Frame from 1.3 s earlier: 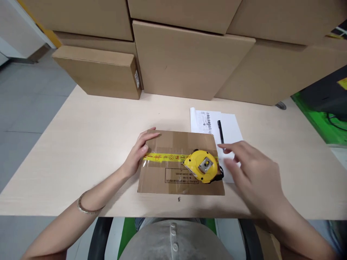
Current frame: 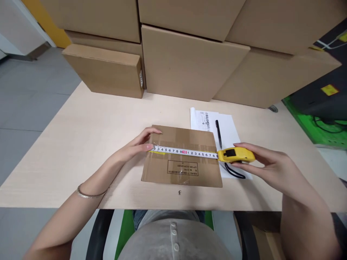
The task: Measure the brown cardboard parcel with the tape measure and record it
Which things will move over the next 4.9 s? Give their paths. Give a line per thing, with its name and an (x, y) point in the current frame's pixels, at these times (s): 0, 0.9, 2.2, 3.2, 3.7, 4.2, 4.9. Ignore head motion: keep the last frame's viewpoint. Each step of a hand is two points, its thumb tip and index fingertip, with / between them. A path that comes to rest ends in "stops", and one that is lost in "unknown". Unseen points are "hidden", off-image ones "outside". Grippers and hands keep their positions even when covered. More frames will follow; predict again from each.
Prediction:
brown SF Express cardboard parcel: (182, 157) (184, 157) (189, 146) (189, 145) (190, 145) (191, 145) (196, 148)
yellow tape measure: (237, 155) (180, 144) (266, 153) (233, 133) (251, 136) (257, 134) (211, 126)
left hand: (153, 145)/(161, 134) (147, 141)/(158, 134) (148, 141)/(156, 126) (150, 144)/(161, 129) (149, 142)/(161, 130) (149, 141)/(160, 126) (161, 178)/(157, 126)
right hand: (235, 163)/(233, 146) (177, 153)/(176, 142) (235, 160)/(256, 134) (222, 143)/(220, 129) (240, 144)/(245, 129) (245, 142)/(243, 126) (199, 140)/(203, 121)

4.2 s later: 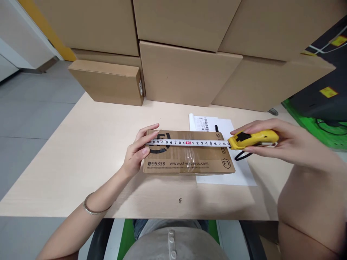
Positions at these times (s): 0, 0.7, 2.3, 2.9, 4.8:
brown SF Express cardboard parcel: (188, 152) (194, 154) (187, 163) (187, 161) (181, 181)
yellow tape measure: (254, 139) (206, 134) (183, 128) (225, 133) (198, 169)
left hand: (147, 149)/(157, 134) (160, 185)/(155, 134) (163, 128)/(176, 124) (173, 128)/(177, 130) (158, 149)/(163, 144)
right hand: (242, 148)/(238, 132) (194, 147)/(197, 129) (174, 139)/(170, 127) (212, 144)/(216, 132) (191, 167)/(188, 151)

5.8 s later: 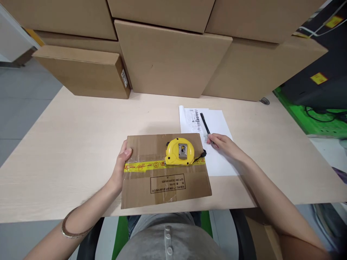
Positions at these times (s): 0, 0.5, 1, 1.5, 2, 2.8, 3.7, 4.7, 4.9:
black pen: (206, 126) (228, 131) (230, 125) (217, 97) (215, 98) (220, 105) stops
right hand: (207, 134)/(208, 144) (206, 135)/(210, 138) (203, 128)/(211, 130) (194, 103)/(204, 104) (194, 106)/(204, 106) (197, 111)/(207, 111) (199, 113)/(208, 115) stops

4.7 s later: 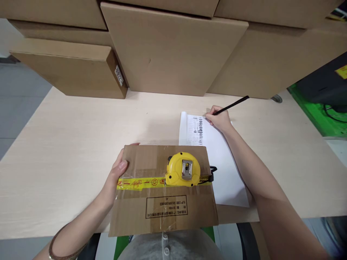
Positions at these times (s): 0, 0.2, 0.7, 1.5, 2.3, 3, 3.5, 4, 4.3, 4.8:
brown SF Express cardboard parcel: (164, 188) (164, 188) (164, 188) (166, 186) (166, 189) (164, 191) (166, 184) (167, 183) stops
yellow tape measure: (183, 170) (183, 170) (183, 170) (183, 170) (180, 169) (136, 181) (238, 177) (243, 182) (151, 177) (233, 158)
black pen: (228, 108) (229, 108) (229, 107) (230, 106) (196, 135) stops
left hand: (129, 156)/(138, 146) (130, 156)/(138, 146) (129, 155)/(138, 145) (130, 157)/(138, 143) (117, 163)/(140, 156) (122, 177)/(140, 161) (123, 177)/(139, 158) (122, 175)/(138, 155) (118, 175)/(137, 148) (111, 157)/(140, 150)
right hand: (205, 116)/(212, 116) (206, 116)/(213, 116) (206, 116)/(214, 116) (204, 114)/(214, 116) (175, 183)/(174, 160) (129, 194)/(127, 179) (233, 190)/(238, 171) (228, 192)/(229, 178) (142, 188)/(145, 177) (220, 155)/(224, 165)

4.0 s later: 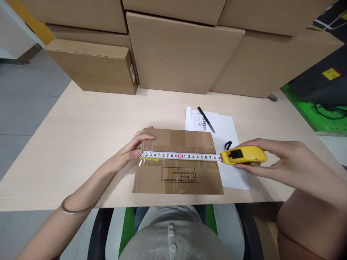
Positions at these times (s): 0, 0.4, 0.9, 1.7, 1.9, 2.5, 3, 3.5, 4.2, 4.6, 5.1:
brown SF Express cardboard parcel: (178, 161) (179, 161) (178, 161) (191, 148) (190, 149) (190, 149) (188, 148) (189, 148) (189, 149) (186, 161) (187, 161)
yellow tape measure: (244, 155) (166, 151) (235, 138) (292, 167) (257, 146) (190, 140) (262, 139) (245, 138) (291, 143) (252, 121) (214, 108)
left hand: (139, 152)/(152, 138) (137, 151)/(151, 132) (131, 137)/(152, 135) (135, 148)/(150, 124) (122, 129)/(155, 124) (144, 141)/(150, 133) (145, 142)/(151, 131) (143, 143)/(150, 131) (138, 149)/(148, 117) (164, 220)/(163, 135) (127, 154)/(163, 125)
right hand: (232, 162)/(232, 154) (160, 159)/(161, 152) (225, 134)/(227, 144) (270, 171)/(263, 153) (232, 160)/(241, 138) (183, 150)/(170, 134) (256, 148)/(253, 130) (234, 153)/(233, 129) (270, 135)/(268, 133) (249, 112)/(247, 125) (200, 115)/(203, 100)

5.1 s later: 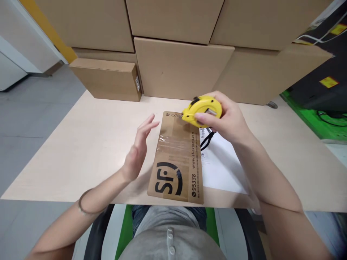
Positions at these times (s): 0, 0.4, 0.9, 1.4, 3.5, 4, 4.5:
brown SF Express cardboard parcel: (178, 157) (178, 156) (179, 156) (180, 157) (174, 164) (174, 164) hidden
yellow tape measure: (202, 112) (179, 120) (222, 128) (204, 119) (200, 148) stops
black pen: (210, 133) (210, 133) (210, 133) hidden (224, 106) (225, 111) (225, 111)
right hand: (190, 117)/(195, 106) (172, 130)/(168, 113) (212, 139)/(214, 120) (195, 132)/(203, 121) (203, 116)/(212, 116) (200, 118)/(210, 119) (201, 118)/(211, 119)

